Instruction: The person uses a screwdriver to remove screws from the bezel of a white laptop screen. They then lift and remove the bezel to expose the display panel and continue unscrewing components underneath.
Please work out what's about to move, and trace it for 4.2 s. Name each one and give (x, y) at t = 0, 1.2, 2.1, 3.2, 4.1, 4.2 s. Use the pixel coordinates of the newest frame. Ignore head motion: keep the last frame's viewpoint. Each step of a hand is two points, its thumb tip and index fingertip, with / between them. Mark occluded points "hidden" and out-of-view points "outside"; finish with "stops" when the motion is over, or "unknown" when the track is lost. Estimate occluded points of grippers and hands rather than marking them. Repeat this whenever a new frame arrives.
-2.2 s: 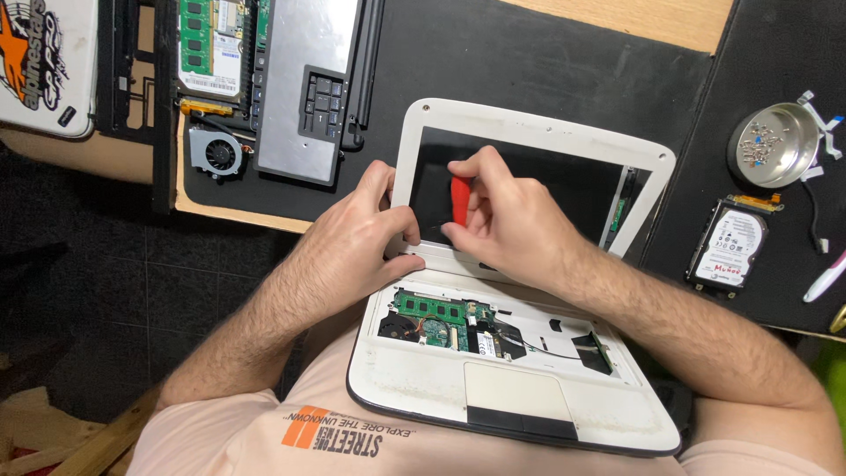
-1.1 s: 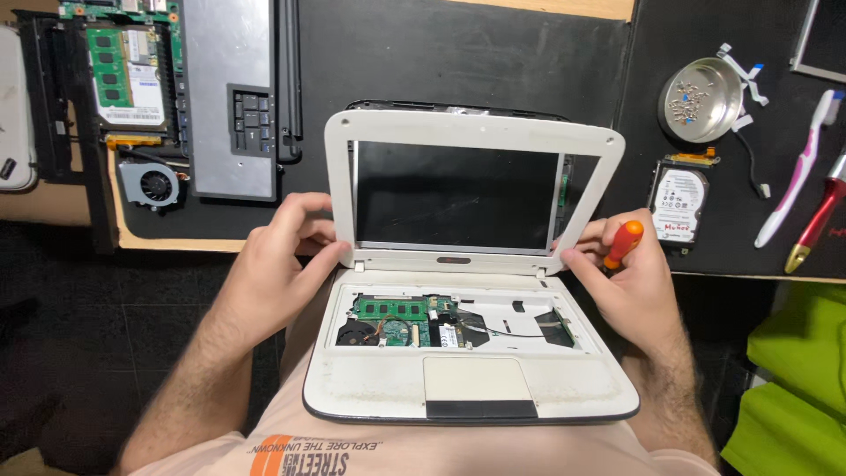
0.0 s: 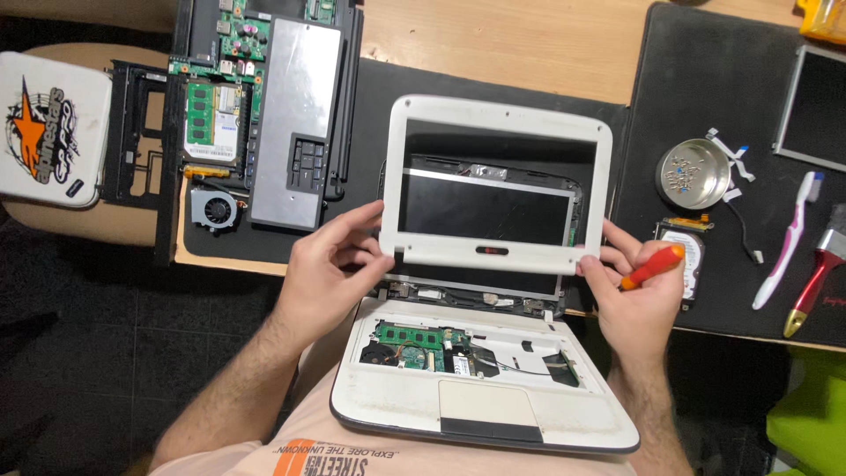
red and orange screwdriver: (652, 268) (612, 186) (598, 142) (635, 164) (587, 174) (573, 175)
white screen bezel: (497, 185) (492, 84) (499, 33) (494, 37) stops
left hand: (386, 262)/(378, 207) (427, 199)/(396, 145) (467, 174)/(412, 100) (402, 214)/(392, 157) (376, 233)/(382, 225) (375, 240)/(381, 234)
right hand: (587, 261)/(634, 258) (568, 186)/(596, 171) (551, 161)/(588, 127) (631, 149)/(613, 158) (572, 171)/(573, 159) (560, 175)/(559, 161)

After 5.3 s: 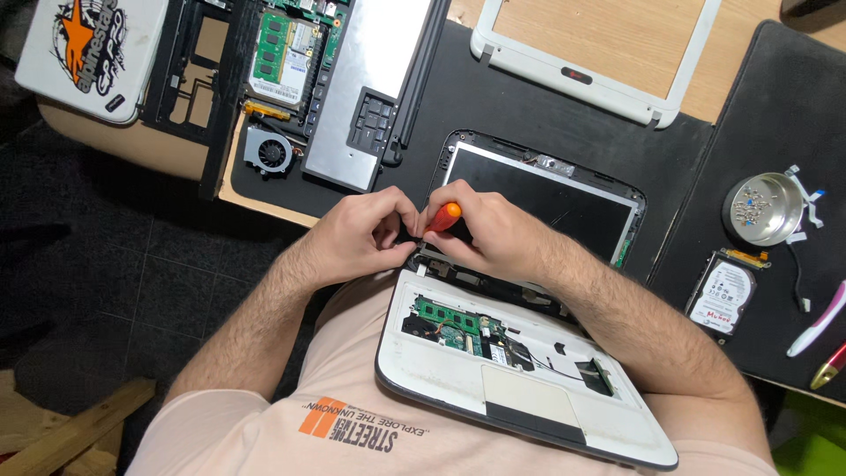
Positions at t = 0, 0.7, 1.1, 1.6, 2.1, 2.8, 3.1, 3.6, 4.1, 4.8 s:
red and orange screwdriver: (443, 218) hidden hidden (423, 254) (423, 251) (427, 247) (426, 238) (436, 229) (429, 232) (435, 216)
left hand: (410, 246)/(413, 229) (417, 244)/(407, 229) (422, 244)/(408, 236) (412, 244)/(410, 235) (421, 243)/(403, 233) (411, 242)/(400, 237) (410, 238)/(393, 234) (412, 240)/(416, 235) (410, 239)/(410, 232) (411, 243)/(415, 236)
right hand: (431, 235)/(427, 210) (420, 253)/(402, 251) (422, 261)/(399, 263) (420, 262)/(410, 247) (420, 269)/(406, 236) (423, 260)/(405, 238) (427, 242)/(401, 233) (431, 242)/(415, 212) (436, 224)/(407, 225) (453, 202)/(413, 202)

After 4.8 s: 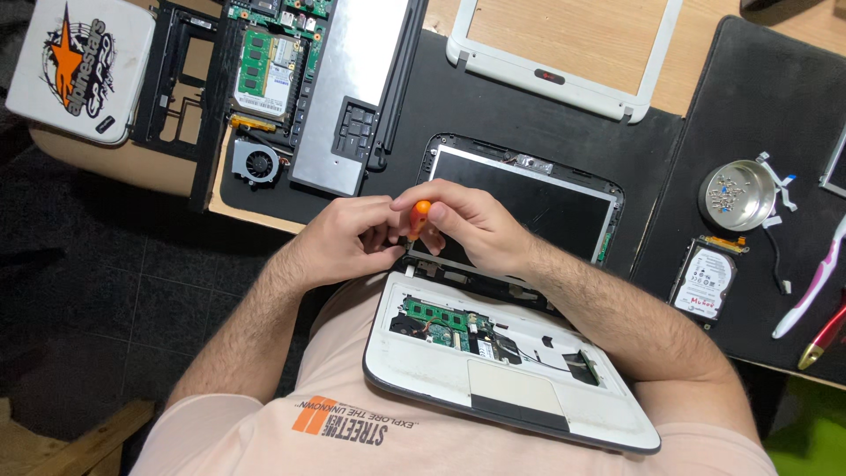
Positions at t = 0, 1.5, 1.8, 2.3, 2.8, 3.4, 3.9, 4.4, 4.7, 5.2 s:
red and orange screwdriver: (418, 217) (424, 229) (565, 193) (779, 198) (681, 201) (674, 204) (670, 199) (667, 198) (669, 202) (674, 195)
left hand: (398, 246)/(401, 239) (412, 221)/(423, 228) (411, 221)/(423, 223) (419, 223)/(423, 219) (406, 211)/(424, 213) stops
right hand: (434, 203)/(396, 205) (425, 233)/(430, 218) (556, 212)/(564, 188) (753, 190)/(749, 191) (664, 191)/(662, 184) (658, 190)/(657, 189) (649, 197)/(704, 180) (694, 197)/(679, 178) (703, 198)/(694, 182) (718, 192)/(687, 176)

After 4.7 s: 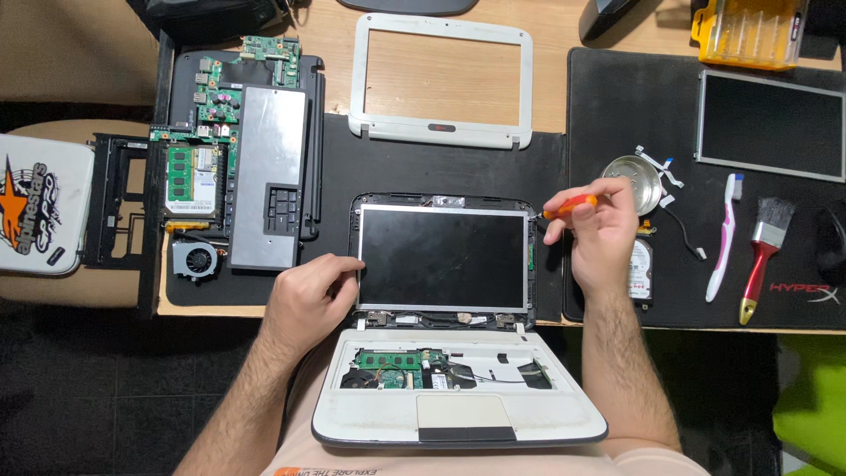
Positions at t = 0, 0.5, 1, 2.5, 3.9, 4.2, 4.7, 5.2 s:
red and orange screwdriver: (568, 208) (571, 200) (574, 205) (678, 184) (576, 303) stops
right hand: (589, 198)/(584, 186) (602, 190)/(577, 182) (605, 191)/(588, 179) (659, 178)/(661, 181) (538, 305)/(544, 298) (535, 305)/(541, 300) (541, 307)/(569, 276) (577, 308)/(570, 287)

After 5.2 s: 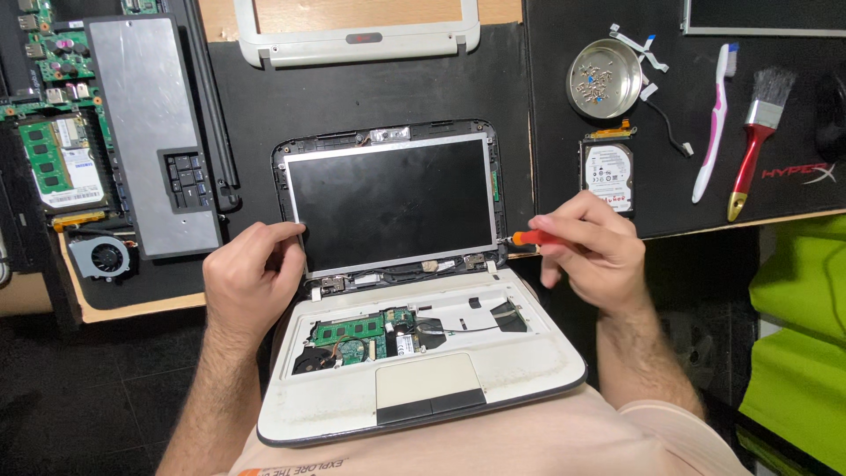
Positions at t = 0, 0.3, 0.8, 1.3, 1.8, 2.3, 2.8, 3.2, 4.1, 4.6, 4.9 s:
red and orange screwdriver: (538, 239) (541, 244) (533, 240) (537, 241) (533, 242) (536, 238) (539, 238) (535, 232) (548, 219) (675, 93) (668, 60)
right hand: (546, 243)/(535, 220) (547, 265)/(553, 230) (561, 241)/(537, 238) (557, 238)/(527, 225) (554, 246)/(532, 232) (572, 226)/(529, 225) (562, 250)/(541, 220) (556, 230)/(534, 218) (548, 220)/(527, 213) (620, 92)/(626, 83) (627, 60)/(622, 62)

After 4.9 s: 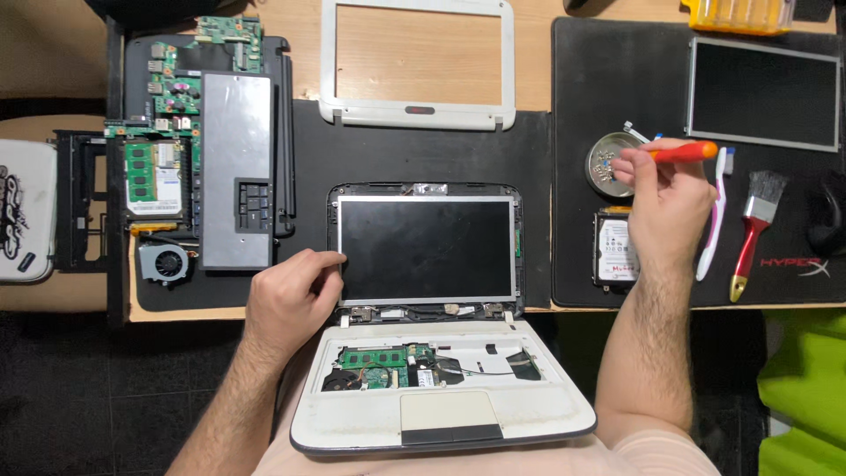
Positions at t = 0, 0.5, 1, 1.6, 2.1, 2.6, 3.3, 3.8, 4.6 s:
red and orange screwdriver: (677, 153) (486, 166) (336, 165) (333, 168) (315, 186) (318, 198) (323, 185) (323, 182) (329, 179)
right hand: (642, 149)/(638, 150) (459, 184)/(486, 148) (327, 187)/(331, 163) (327, 192)/(329, 167) (307, 196)/(291, 173) (312, 191)/(298, 183) (318, 182)/(309, 170) (325, 169)/(305, 168) (326, 170)/(309, 154)

